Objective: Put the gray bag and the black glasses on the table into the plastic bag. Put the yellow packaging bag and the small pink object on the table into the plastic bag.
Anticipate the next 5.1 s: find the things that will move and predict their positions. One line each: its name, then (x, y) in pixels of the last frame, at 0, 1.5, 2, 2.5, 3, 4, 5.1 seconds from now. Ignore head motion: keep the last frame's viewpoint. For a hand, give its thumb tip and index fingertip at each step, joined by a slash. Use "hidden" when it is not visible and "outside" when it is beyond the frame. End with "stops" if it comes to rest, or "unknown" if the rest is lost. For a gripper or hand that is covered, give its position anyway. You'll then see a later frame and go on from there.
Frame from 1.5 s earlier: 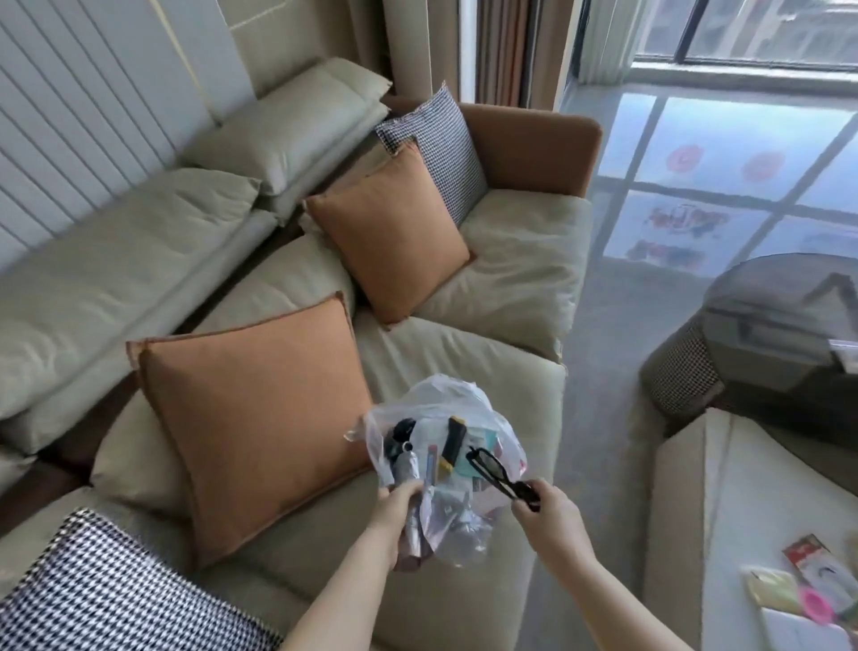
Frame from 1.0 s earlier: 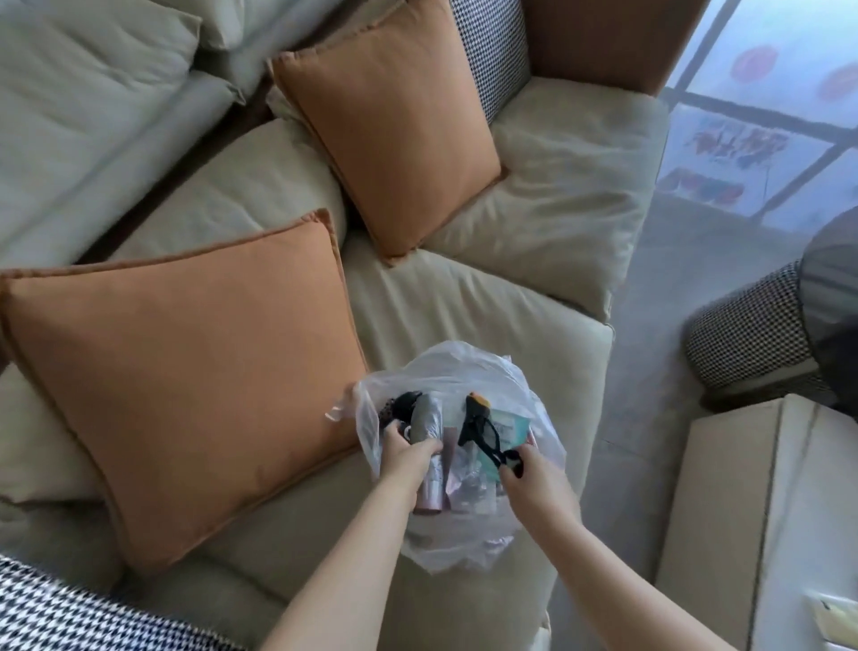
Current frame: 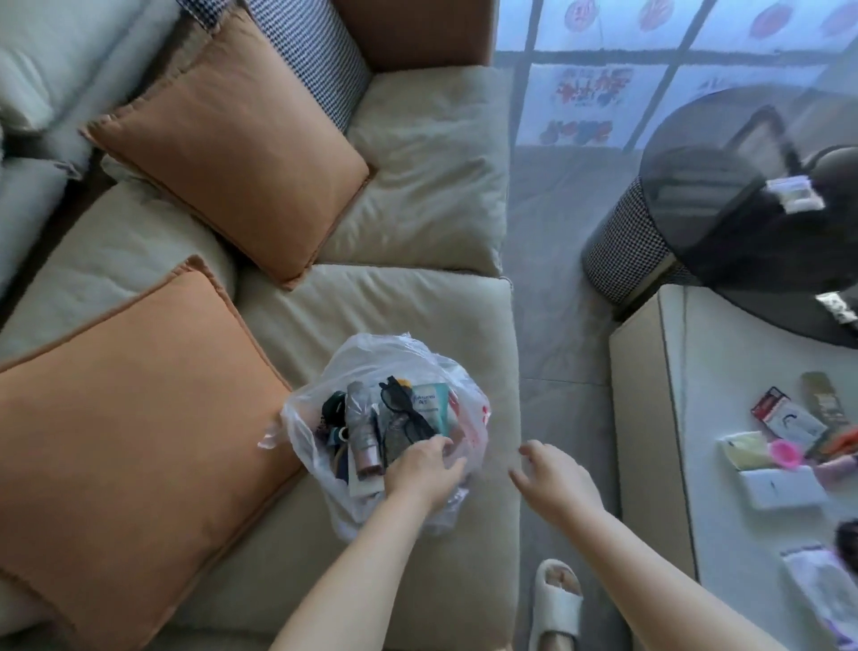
yellow sachet with white label: hidden outside outside outside outside (349, 471) (358, 449)
round pink bunny case: hidden outside outside outside outside (427, 461) (434, 405)
left hand: (465, 454)/(452, 438) outside outside outside outside (332, 488)/(330, 465) (278, 486)/(281, 454)
right hand: (514, 460)/(519, 444) outside outside outside outside (406, 475)/(432, 437) (458, 421)/(443, 383)

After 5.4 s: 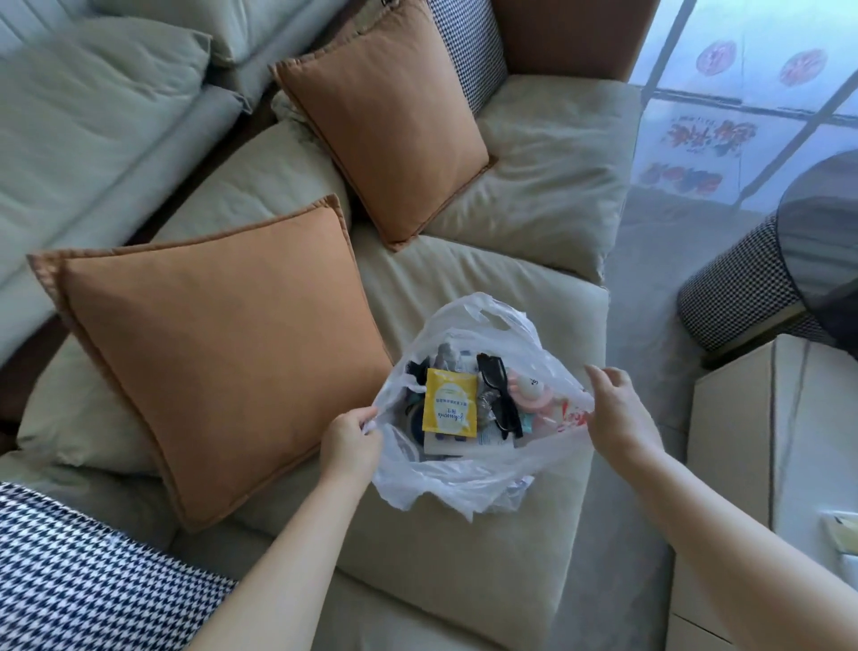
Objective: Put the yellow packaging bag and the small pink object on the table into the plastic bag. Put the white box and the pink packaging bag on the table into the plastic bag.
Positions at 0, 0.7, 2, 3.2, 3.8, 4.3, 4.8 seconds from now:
white plastic bag: (476, 409) (455, 396) stops
white box: outside outside outside outside (699, 500) (452, 395) (454, 375)
pink and white wipes packet: outside outside outside outside outside (551, 422) (496, 400)
left hand: (367, 426)/(372, 404) (633, 469)/(612, 441) outside outside (728, 527)/(696, 508) (445, 395)/(445, 390) (440, 364)/(438, 357)
right hand: (597, 412)/(587, 364) (715, 492)/(719, 461) outside outside outside (578, 419)/(588, 415) (529, 412)/(521, 394)

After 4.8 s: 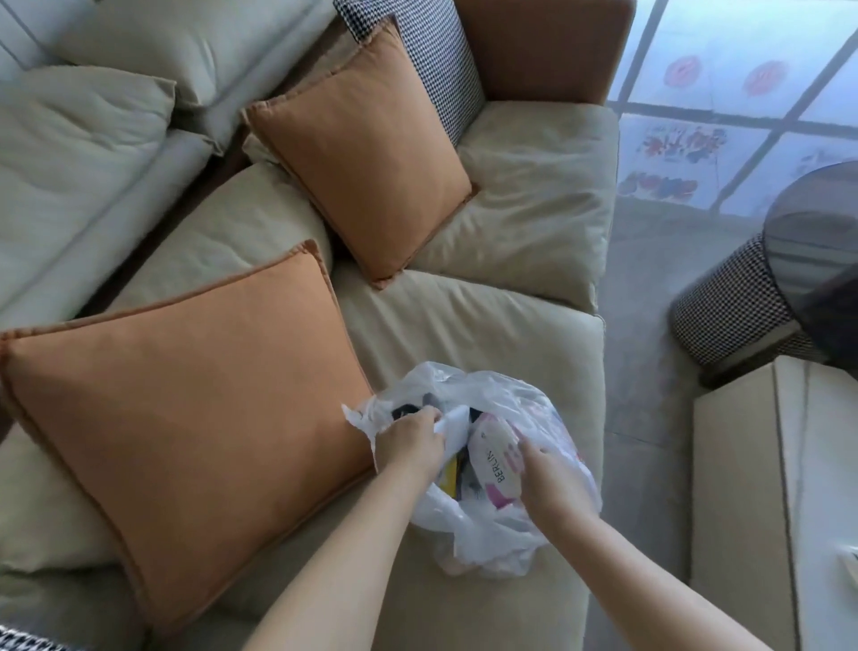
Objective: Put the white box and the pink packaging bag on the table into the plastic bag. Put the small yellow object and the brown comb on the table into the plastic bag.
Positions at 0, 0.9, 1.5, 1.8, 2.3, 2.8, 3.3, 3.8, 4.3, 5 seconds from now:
small pale yellow pack: outside outside outside outside outside outside outside outside outside (636, 519)
brown comb: outside outside outside outside outside outside outside outside outside (674, 466)
left hand: (435, 425)/(432, 414) (743, 549)/(701, 512) outside outside outside outside outside outside outside (499, 458)/(525, 468)
right hand: (535, 477)/(524, 454) (772, 571)/(777, 528) outside outside outside outside outside outside outside (707, 488)/(665, 449)

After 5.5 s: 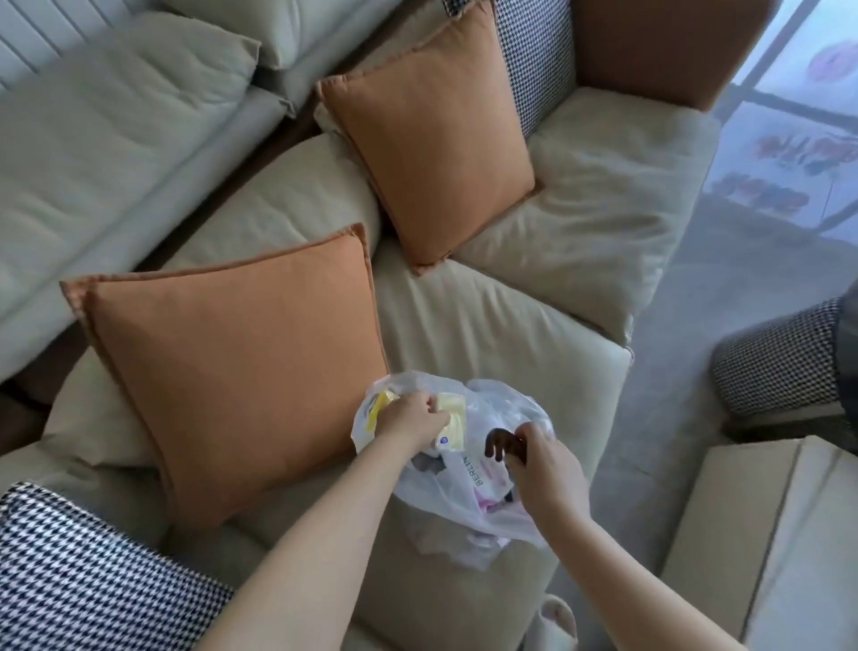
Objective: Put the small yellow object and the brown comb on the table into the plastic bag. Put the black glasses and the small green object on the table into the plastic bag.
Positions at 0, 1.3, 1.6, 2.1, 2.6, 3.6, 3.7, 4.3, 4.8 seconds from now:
white plastic bag: (459, 467) (459, 447) (472, 411) (467, 457) (433, 449) outside stops
small pale yellow pack: (448, 421) (467, 411) stops
brown comb: (507, 444) (476, 433) (476, 433) hidden hidden hidden hidden hidden hidden
left hand: (443, 414)/(436, 415) (354, 433)/(368, 444) (365, 384)/(370, 377) (362, 444)/(376, 465) (328, 416)/(308, 400) (640, 647)/(607, 616) outside outside outside
right hand: (519, 445)/(521, 446) (495, 360)/(494, 358) (531, 344)/(532, 343) (580, 384)/(574, 394) (563, 374)/(563, 377) outside outside outside outside

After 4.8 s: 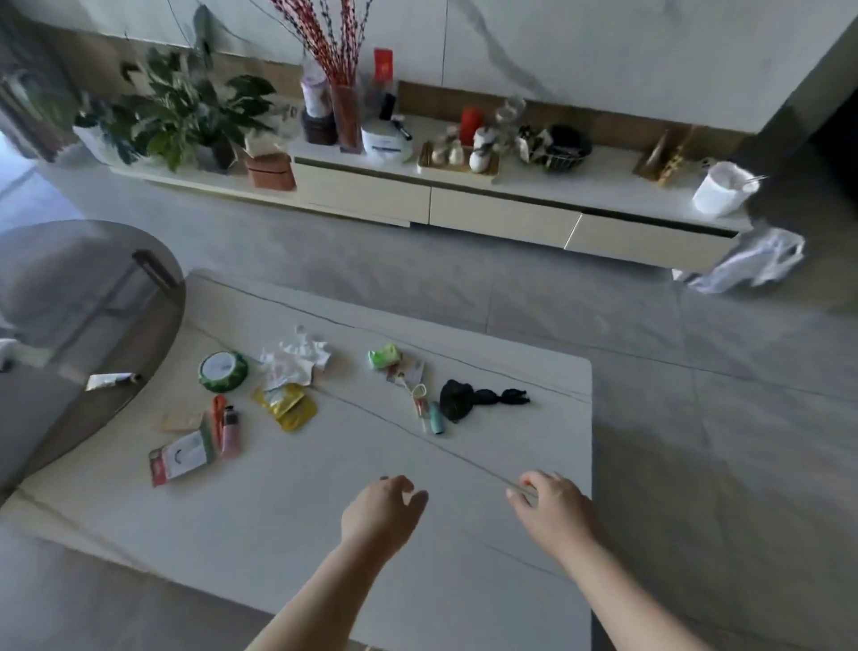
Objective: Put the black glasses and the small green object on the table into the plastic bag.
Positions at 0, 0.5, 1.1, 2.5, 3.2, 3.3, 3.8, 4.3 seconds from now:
dark green pouch: (456, 400) (456, 400) (462, 401) (434, 472) (274, 602) outside outside outside
black sunglasses: (501, 397) (501, 397) (497, 406) (469, 433) (332, 507) (274, 546) outside outside
teal lighter: (434, 419) (434, 419) hidden (458, 432) (307, 519) (250, 562) outside outside
clear lighter with red top: (422, 409) (422, 409) (422, 409) (420, 421) (202, 562) outside outside hidden
left hand: (428, 485)/(417, 482) (461, 435)/(450, 422) (465, 406)/(451, 374) (421, 430)/(416, 434) (207, 560)/(227, 585) (105, 650)/outside outside unknown
right hand: (509, 484)/(518, 476) (496, 445)/(505, 431) (505, 419)/(496, 395) (454, 428)/(454, 425) (288, 539)/(291, 517) (221, 598)/(220, 575) outside unknown

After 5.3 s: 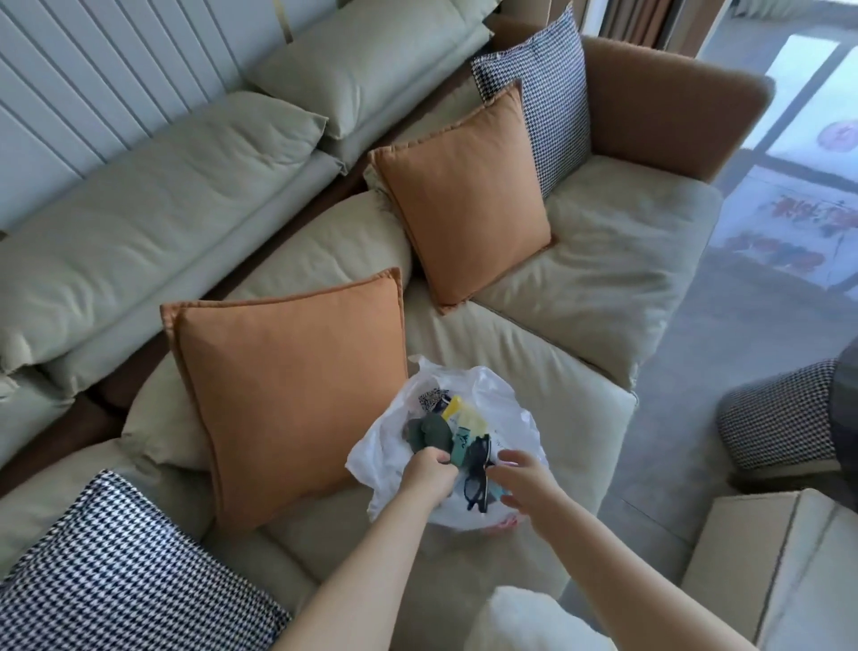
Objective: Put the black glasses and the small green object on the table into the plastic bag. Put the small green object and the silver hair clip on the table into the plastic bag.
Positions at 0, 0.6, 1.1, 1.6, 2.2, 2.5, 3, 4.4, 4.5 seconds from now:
left hand: (447, 470)/(457, 459) outside outside outside outside outside outside outside outside
right hand: (490, 474)/(495, 459) outside outside outside outside outside outside outside outside

